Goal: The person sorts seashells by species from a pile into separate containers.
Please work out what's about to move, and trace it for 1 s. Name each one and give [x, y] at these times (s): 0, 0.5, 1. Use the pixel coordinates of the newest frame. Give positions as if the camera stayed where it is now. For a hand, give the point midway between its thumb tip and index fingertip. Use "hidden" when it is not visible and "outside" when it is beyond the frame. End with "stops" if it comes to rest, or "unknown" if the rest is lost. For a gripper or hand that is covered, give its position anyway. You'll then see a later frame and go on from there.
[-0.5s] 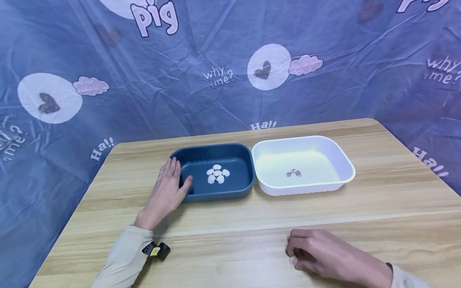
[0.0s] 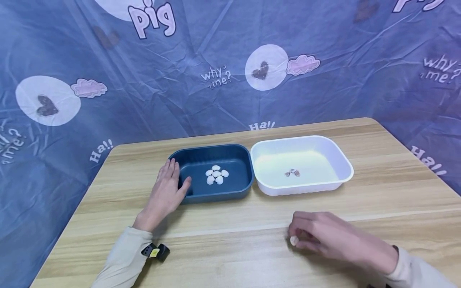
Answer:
small pale seashell: [294, 240] [299, 179] [299, 171]
right hand: [299, 246] [306, 183] [305, 169]

